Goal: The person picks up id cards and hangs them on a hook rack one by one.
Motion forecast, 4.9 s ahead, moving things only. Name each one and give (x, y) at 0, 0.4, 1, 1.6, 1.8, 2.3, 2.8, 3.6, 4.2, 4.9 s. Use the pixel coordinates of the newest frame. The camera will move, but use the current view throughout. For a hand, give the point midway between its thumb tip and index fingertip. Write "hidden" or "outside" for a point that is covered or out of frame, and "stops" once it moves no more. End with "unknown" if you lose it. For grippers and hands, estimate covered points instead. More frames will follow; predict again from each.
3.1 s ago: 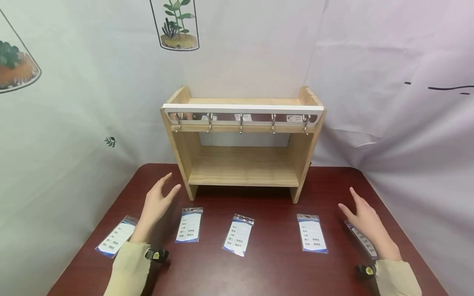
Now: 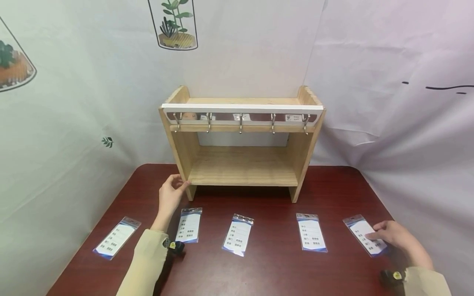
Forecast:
white and blue ID card in clear sleeve: hidden hidden hidden (360, 231) (359, 229) (357, 221) (354, 209) (347, 186) (343, 174) (329, 159)

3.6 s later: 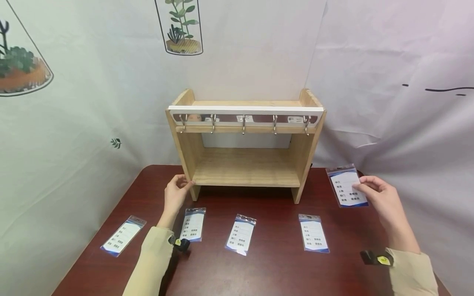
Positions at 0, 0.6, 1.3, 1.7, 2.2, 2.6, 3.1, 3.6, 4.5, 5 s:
white and blue ID card in clear sleeve: (347, 186) (342, 172) (326, 158) (319, 153) (313, 154) (312, 154) (309, 155) (308, 153) stops
right hand: (356, 185) (352, 171) (337, 156) (330, 151) (324, 151) (322, 152) (319, 151) (317, 150) (315, 150) (315, 154)

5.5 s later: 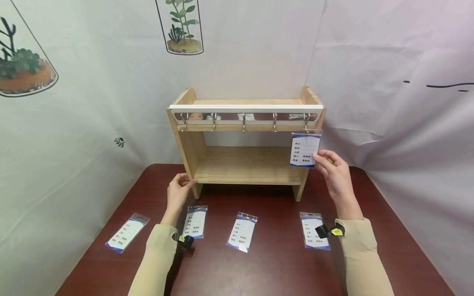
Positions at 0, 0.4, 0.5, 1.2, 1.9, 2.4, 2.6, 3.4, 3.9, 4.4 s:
right hand: (315, 155) (317, 157) (318, 157) (328, 164) (337, 176) (340, 184) (340, 186) (334, 201) (329, 209) (324, 216)

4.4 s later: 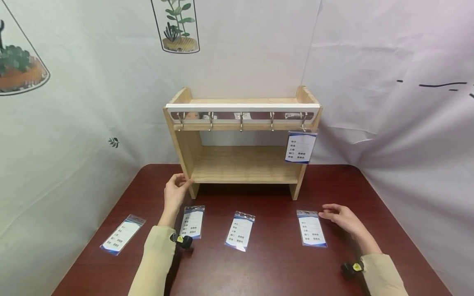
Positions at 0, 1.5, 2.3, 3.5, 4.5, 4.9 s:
white and blue ID card in clear sleeve: (312, 229) (310, 230) (309, 231) (310, 224) (307, 210) (304, 200)
right hand: (321, 214) (312, 222) (313, 223) (313, 214) (310, 198) (309, 188)

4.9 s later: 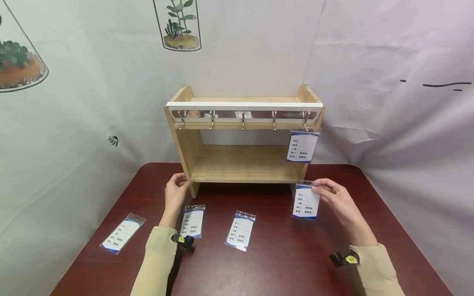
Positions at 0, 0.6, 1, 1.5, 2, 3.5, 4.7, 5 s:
white and blue ID card in clear sleeve: (307, 200) (303, 184) (295, 173) (287, 161) (279, 154) (274, 147) stops
right hand: (311, 188) (311, 171) (304, 159) (295, 147) (285, 138) (278, 130) (279, 127) (279, 126)

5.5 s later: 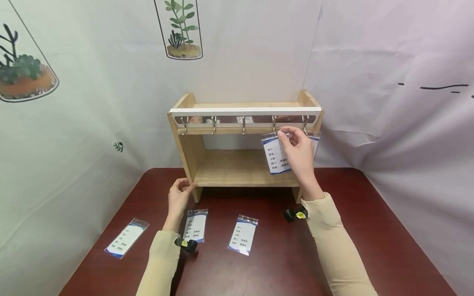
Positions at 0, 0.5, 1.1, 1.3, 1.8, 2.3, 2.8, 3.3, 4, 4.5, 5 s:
right hand: (278, 130) (278, 130) (277, 130) (278, 131) (279, 131) (279, 132) (281, 137) (282, 145) (285, 163) (287, 179) (281, 188)

